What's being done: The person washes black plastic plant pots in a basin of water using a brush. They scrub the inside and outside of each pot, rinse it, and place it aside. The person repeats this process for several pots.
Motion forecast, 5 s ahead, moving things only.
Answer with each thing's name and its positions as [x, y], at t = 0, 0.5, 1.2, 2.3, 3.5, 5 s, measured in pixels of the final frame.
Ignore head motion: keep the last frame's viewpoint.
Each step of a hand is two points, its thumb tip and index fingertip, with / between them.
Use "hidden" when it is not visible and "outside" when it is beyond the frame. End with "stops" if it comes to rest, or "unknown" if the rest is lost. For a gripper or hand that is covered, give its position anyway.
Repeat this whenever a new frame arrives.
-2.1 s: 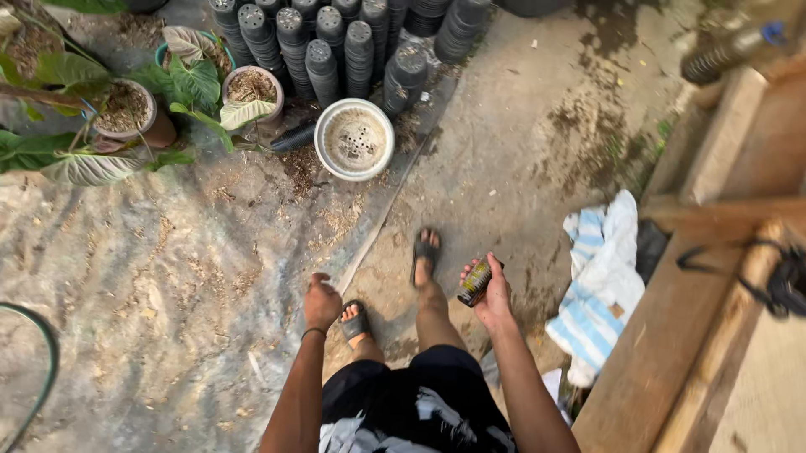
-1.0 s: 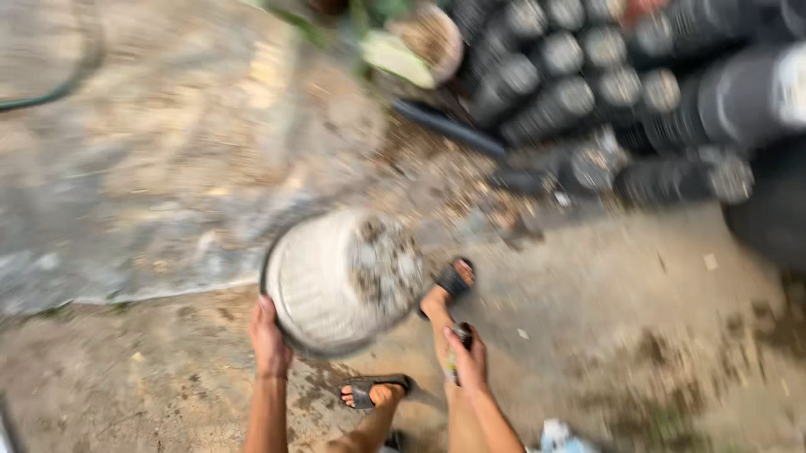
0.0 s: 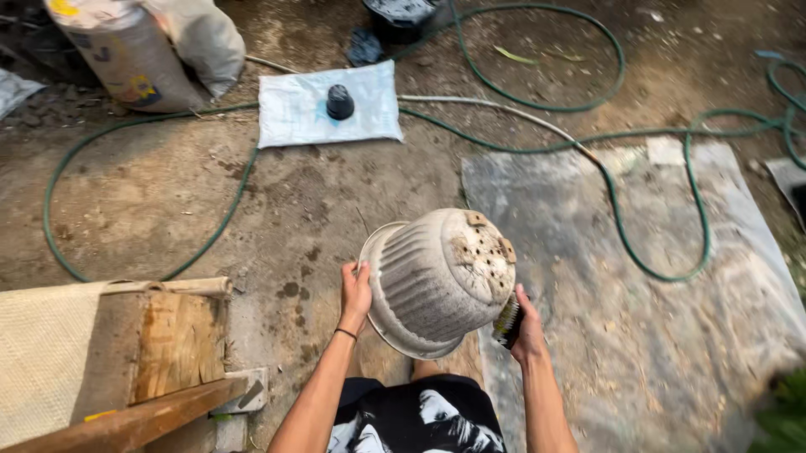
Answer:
white ribbed plant pot: [436, 283] [302, 82] outside outside [301, 13] [301, 13]
scrub brush: [509, 320] [381, 121] outside hidden [348, 10] outside
large black basin: [405, 13] [405, 13] [405, 13] [405, 13] [382, 10] outside
left hand: [364, 259]/[364, 260] [254, 104]/[256, 112] outside outside outside outside
right hand: [520, 286]/[504, 292] [379, 86]/[372, 107] outside outside/[321, 1] [358, 4]/[357, 10] outside/[369, 2]

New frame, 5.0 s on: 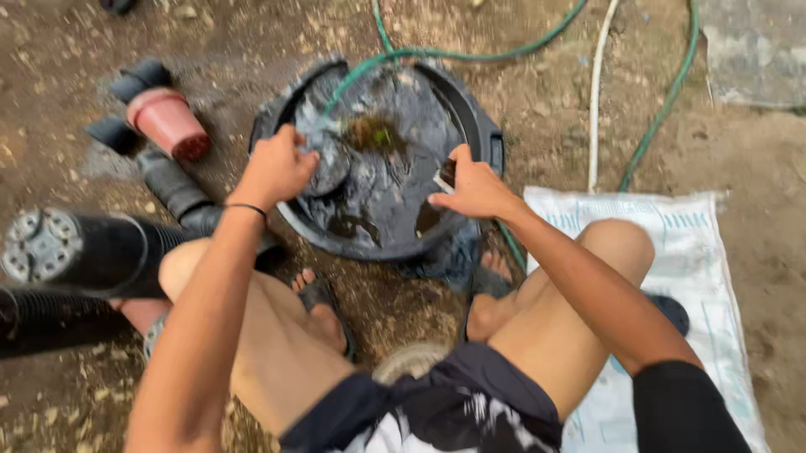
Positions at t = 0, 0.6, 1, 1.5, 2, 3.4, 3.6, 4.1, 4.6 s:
scrub brush: [446, 177] [432, 168] [444, 184] [429, 174] [397, 110] [363, 78] [381, 48] [395, 68] [390, 67]
black plastic plant pot: [317, 165] [324, 169] [323, 176] [372, 188] [342, 120] [354, 84] [359, 100] [353, 90] [343, 99]
left hand: [321, 161]/[305, 145] [361, 204]/[343, 178] [353, 184]/[347, 183] [356, 168]/[349, 171] [325, 92]/[338, 100] [352, 80]/[360, 108] [380, 102]/[371, 120] [354, 85]/[353, 109] [303, 89]/[327, 88]
right hand: [435, 201]/[459, 160] [431, 184]/[436, 149] [439, 193]/[449, 162] [420, 175]/[438, 150] [391, 123]/[413, 82] [359, 66]/[373, 27] [379, 57]/[389, 31] [387, 87]/[398, 52] [371, 99]/[386, 51]

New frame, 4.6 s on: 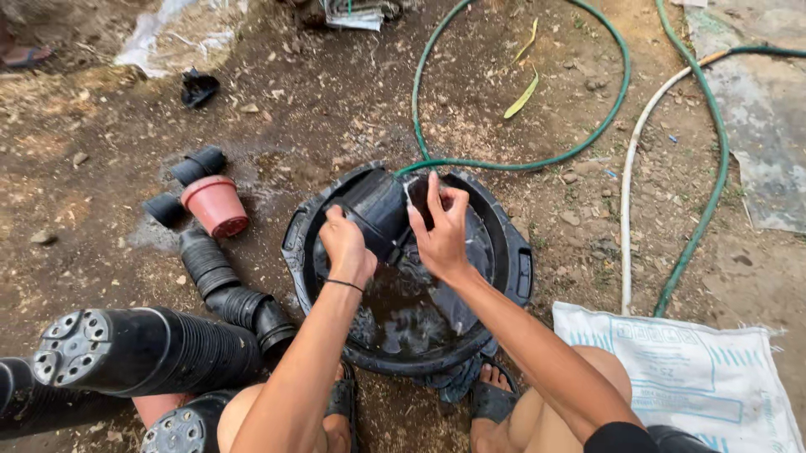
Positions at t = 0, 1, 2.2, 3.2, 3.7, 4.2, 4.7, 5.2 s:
scrub brush: [419, 201] [428, 210] [408, 243] [400, 240] [419, 246] [418, 227] [416, 230] [458, 208]
black plastic plant pot: [373, 214] [343, 193] [402, 228] [402, 214] [397, 233] [397, 225] [388, 235] [406, 241]
left hand: [336, 206]/[359, 206] [283, 193]/[303, 186] [364, 220]/[400, 215] [358, 214]/[388, 208] [366, 222]/[394, 221] [359, 222]/[389, 216] [339, 234]/[368, 220] [344, 232]/[361, 222]
right hand: [399, 227]/[417, 188] [434, 201]/[430, 187] [400, 250]/[411, 211] [398, 262]/[403, 217] [408, 264]/[419, 220] [408, 253]/[418, 209] [406, 250]/[416, 208] [456, 213]/[451, 202]

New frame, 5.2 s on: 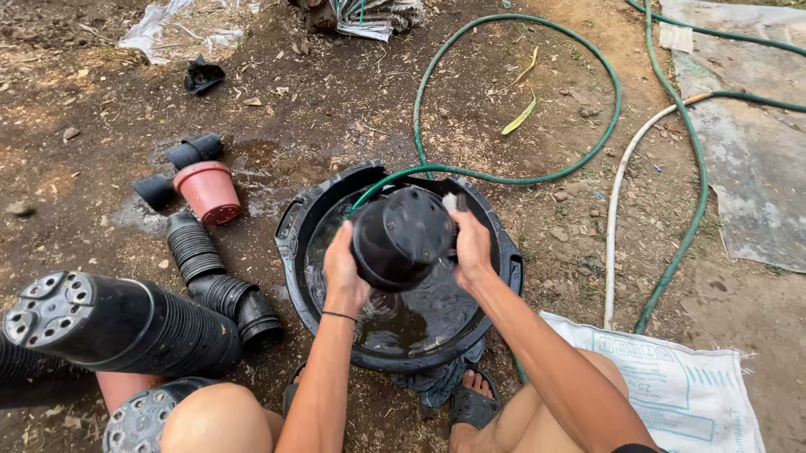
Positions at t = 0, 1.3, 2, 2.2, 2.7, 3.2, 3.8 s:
scrub brush: [453, 209] [417, 256] [423, 257] [433, 248] [448, 250] [431, 265] [428, 264]
black plastic plant pot: [401, 238] [405, 269] [411, 280] [410, 274] [397, 253] [404, 262] [415, 275]
left hand: [339, 223]/[357, 215] [423, 303]/[386, 249] [425, 311]/[390, 258] [422, 308]/[384, 254] [411, 288]/[367, 232] [421, 295]/[384, 244] [427, 314]/[400, 254]
right hand: [452, 213]/[446, 204] [417, 264]/[420, 238] [427, 271]/[413, 242] [438, 266]/[422, 237] [444, 261]/[451, 234] [432, 262]/[449, 241] [425, 262]/[439, 247]

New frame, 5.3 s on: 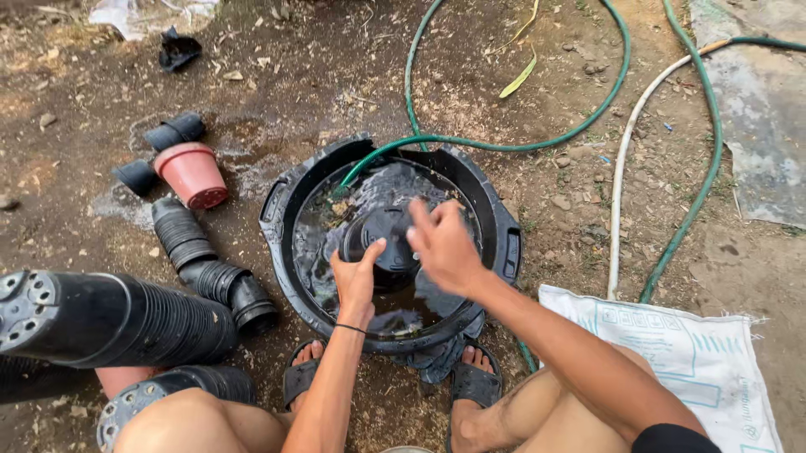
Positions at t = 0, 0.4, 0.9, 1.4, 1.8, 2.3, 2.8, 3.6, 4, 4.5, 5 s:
scrub brush: hidden hidden [398, 243] [417, 214] [437, 224] [435, 245] [429, 222] [400, 227] [420, 222] [417, 223] [387, 243]
black plastic plant pot: [383, 244] [389, 252] [392, 237] [410, 258] [373, 225] [378, 217] [383, 242] [386, 265] [387, 262] [384, 259] [374, 268]
left hand: [380, 243]/[347, 243] [406, 255]/[350, 246] [412, 278]/[359, 223] [416, 291]/[378, 226] [393, 268]/[321, 224] [393, 276]/[327, 218] [335, 228]/[341, 236] [333, 228]/[337, 261] [326, 236]/[332, 267] [322, 235]/[329, 268] [334, 236]/[339, 268]
right hand: [409, 240]/[414, 205] [403, 236]/[413, 199] [401, 252]/[391, 216] [425, 233]/[403, 205] [431, 211]/[417, 205] [432, 215]/[407, 222] [427, 228]/[421, 199] [405, 243]/[406, 201] [408, 235]/[414, 204] [402, 233]/[412, 204] [390, 251]/[392, 205]

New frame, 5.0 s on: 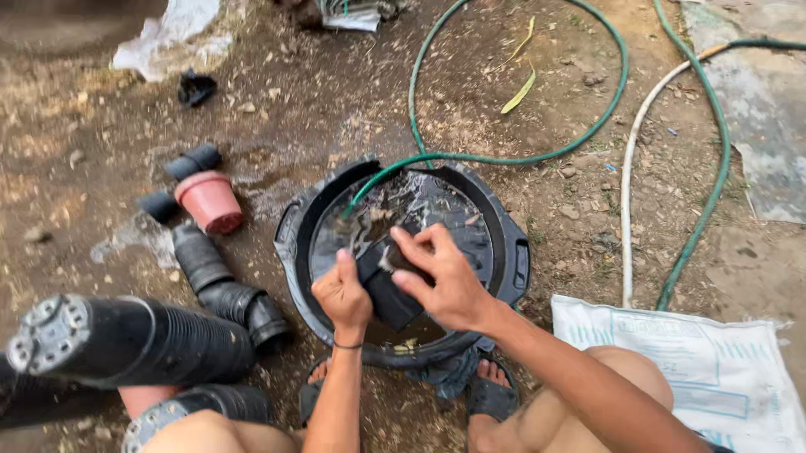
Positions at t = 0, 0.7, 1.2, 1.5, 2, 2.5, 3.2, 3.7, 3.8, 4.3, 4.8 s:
scrub brush: [401, 258] [440, 245] [446, 224] [455, 216] [463, 207] [436, 220] [442, 217] [440, 237] [425, 247] [393, 270] [400, 267]
black plastic plant pot: [389, 283] [395, 278] [382, 260] [415, 253] [418, 248] [418, 251] [397, 242] [380, 238] [372, 239] [377, 243] [376, 248]
left hand: [349, 254]/[355, 285] [323, 271]/[350, 266] [349, 249]/[367, 246] [356, 246]/[350, 236] [379, 261]/[417, 243] [447, 270]/[386, 242] [392, 263]/[382, 241] [359, 256]/[399, 239] [353, 255]/[392, 237] [362, 250]/[394, 240] [353, 255]/[389, 242]
right hand: [403, 265]/[404, 221] [435, 235]/[427, 214] [429, 240]/[423, 219] [438, 238]/[450, 208] [442, 225]/[452, 195] [425, 235]/[436, 193] [428, 237]/[431, 200] [433, 246]/[449, 208] [421, 272]/[432, 226] [407, 283]/[397, 239] [414, 279]/[412, 237]

